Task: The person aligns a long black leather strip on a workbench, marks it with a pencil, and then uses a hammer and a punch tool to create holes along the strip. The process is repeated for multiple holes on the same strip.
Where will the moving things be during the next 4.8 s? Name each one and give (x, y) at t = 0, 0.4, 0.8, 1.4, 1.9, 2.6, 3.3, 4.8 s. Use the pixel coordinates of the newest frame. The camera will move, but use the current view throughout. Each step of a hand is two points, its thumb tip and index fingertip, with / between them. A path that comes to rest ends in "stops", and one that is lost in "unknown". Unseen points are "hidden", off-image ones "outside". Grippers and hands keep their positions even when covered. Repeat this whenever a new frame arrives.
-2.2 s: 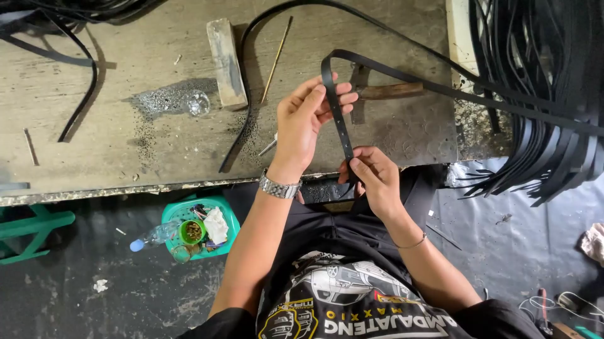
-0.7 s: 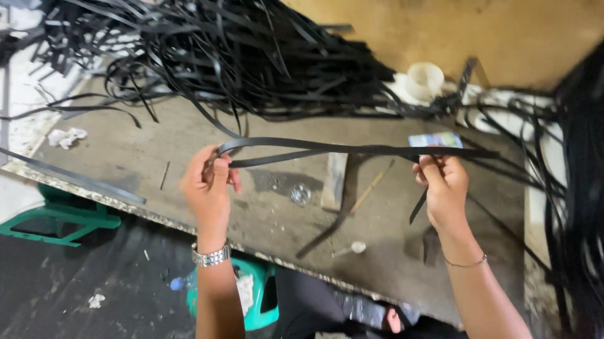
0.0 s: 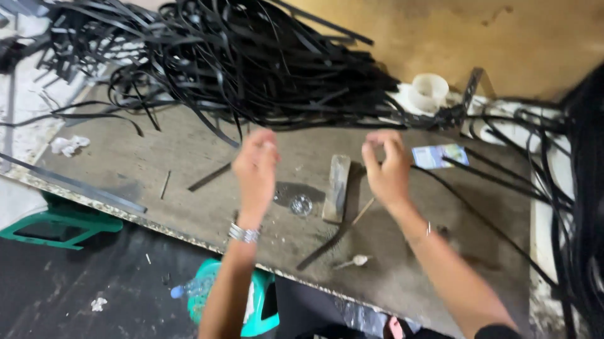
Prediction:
long black leather strip: hidden hidden hidden hidden hidden (578, 313) (559, 274) (564, 279)
left hand: (265, 143)/(273, 138) (411, 262)/(419, 261) (461, 297)/(470, 296) (467, 304)/(474, 293) (483, 313)/(484, 302) outside outside (448, 326)/(461, 330)
right hand: (367, 142)/(371, 143) (414, 275)/(416, 272) (464, 292)/(463, 287) outside outside outside outside (520, 323)/(516, 303)

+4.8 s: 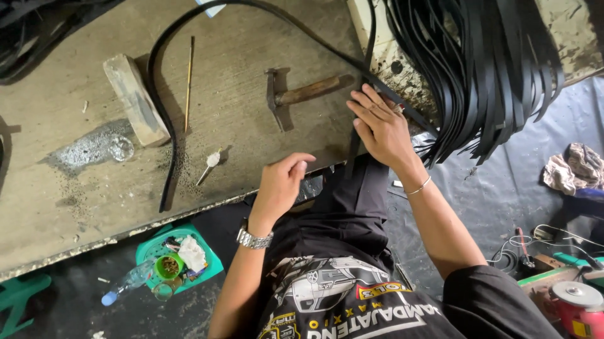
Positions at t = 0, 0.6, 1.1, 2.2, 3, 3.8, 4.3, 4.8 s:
long black leather strip: (370, 47) (359, 42) (358, 43) (354, 81) (346, 124) (331, 135) (320, 140) (288, 147)
left hand: (303, 163)/(316, 158) (336, 162)/(340, 153) (342, 160)/(344, 155) (263, 182)/(266, 196) (218, 169)/(221, 178) (287, 144)/(285, 148) (297, 142)/(289, 152) (274, 145)/(265, 157)
right hand: (357, 117)/(347, 102) (354, 135)/(353, 116) (367, 132)/(371, 132) (349, 108)/(349, 111) (359, 105)/(357, 110) (357, 117)/(341, 124) (364, 117)/(350, 121) (365, 118)/(352, 124)

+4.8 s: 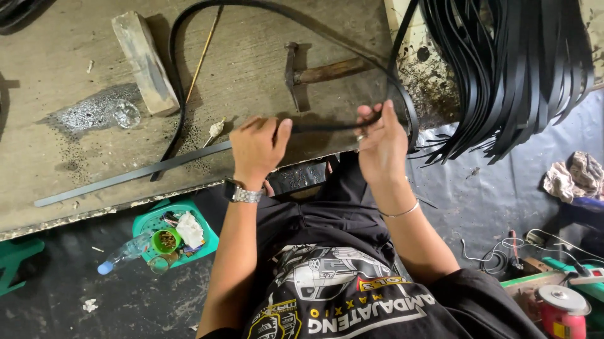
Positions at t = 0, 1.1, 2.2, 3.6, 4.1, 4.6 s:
long black leather strip: (307, 127) (214, 151) (315, 127) (383, 109) (359, 111) (333, 121)
left hand: (293, 123)/(281, 136) (290, 126)/(274, 147) (405, 105)/(393, 107) (400, 108)/(392, 99) (361, 115)/(365, 106) (274, 141)/(271, 134)
right hand: (390, 103)/(376, 109) (384, 107)/(371, 108) (443, 98)/(435, 97) (429, 94)/(425, 101) (371, 116)/(365, 110) (351, 116)/(349, 116)

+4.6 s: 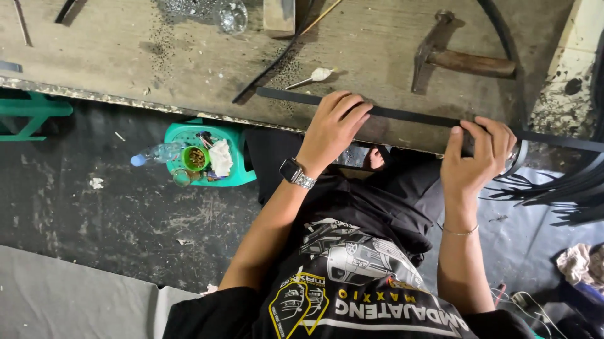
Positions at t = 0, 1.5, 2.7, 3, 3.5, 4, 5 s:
long black leather strip: (444, 121) (445, 127) (429, 124) (431, 125) (431, 124) (432, 124) (471, 125)
black leather template strip: (496, 24) (491, 0) outside outside outside outside (513, 30)
left hand: (367, 116)/(371, 107) (279, 103)/(297, 103) (324, 109)/(323, 100) (319, 104)/(322, 99) (317, 105)/(323, 102) (317, 104)/(323, 103) (320, 100)/(325, 94)
right hand: (463, 125)/(461, 124) (363, 110)/(341, 104) (341, 109)/(341, 98) (339, 109)/(340, 99) (338, 109)/(339, 101) (341, 110)/(342, 101) (405, 120)/(391, 112)

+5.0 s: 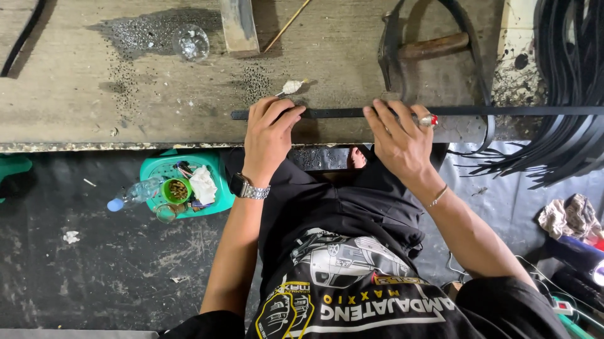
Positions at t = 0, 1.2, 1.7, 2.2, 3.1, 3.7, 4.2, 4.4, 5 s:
long black leather strip: (444, 111) (450, 108) (419, 110) (397, 113) (408, 112) (397, 110) (397, 111) (396, 112) (388, 111)
black leather template strip: (461, 19) (493, 48) (463, 80) (446, 84) (445, 78) (443, 77) (444, 80) (443, 81) (434, 83)
thin yellow marking pencil: hidden hidden hidden hidden (276, 28) (318, 128) (313, 128) (338, 107) (320, 102)
left hand: (297, 112)/(301, 105) (295, 110)/(298, 95) (300, 114)/(302, 110) (294, 114)/(299, 112) (294, 115)/(296, 109) (296, 113)/(295, 110) (291, 114)/(292, 110) stops
right hand: (381, 117)/(367, 111) (369, 116)/(365, 111) (331, 115)/(328, 110) (325, 114)/(321, 114) (276, 39)/(281, 35) (325, 104)/(305, 101) (308, 118)/(309, 109) (315, 110)/(306, 111) (292, 109)/(297, 112)

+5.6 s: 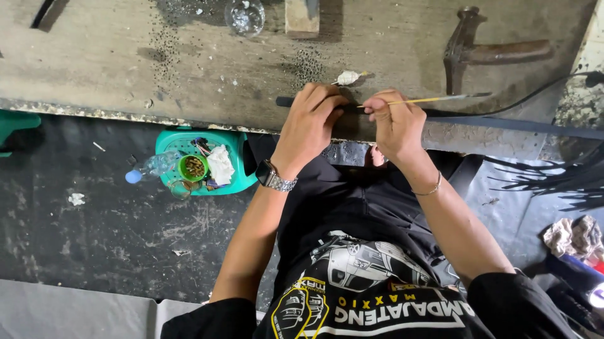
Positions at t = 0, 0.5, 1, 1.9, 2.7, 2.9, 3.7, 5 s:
long black leather strip: (462, 120) (463, 117) (471, 120) (472, 119) (480, 120) (479, 120) (477, 119) (496, 122)
black leather template strip: (527, 96) (526, 95) (536, 96) (541, 93) (549, 95) (548, 94) (543, 95) (560, 96)
thin yellow marking pencil: (425, 100) (390, 116) (428, 103) (444, 109) (448, 111) (437, 113) (422, 119) (455, 121)
left hand: (343, 107)/(346, 103) (343, 106)/(345, 102) (343, 106)/(347, 104) (343, 105)/(347, 102) (381, 111)/(381, 105) (381, 110)/(381, 105) (382, 110)/(380, 106) (395, 113)/(398, 108)
right hand: (377, 98)/(367, 107) (359, 107)/(362, 111) (383, 100)/(377, 109) (408, 102)/(395, 108) (407, 103)/(395, 110) (398, 104)/(391, 111) (387, 109)/(386, 113) (413, 110)/(405, 116)

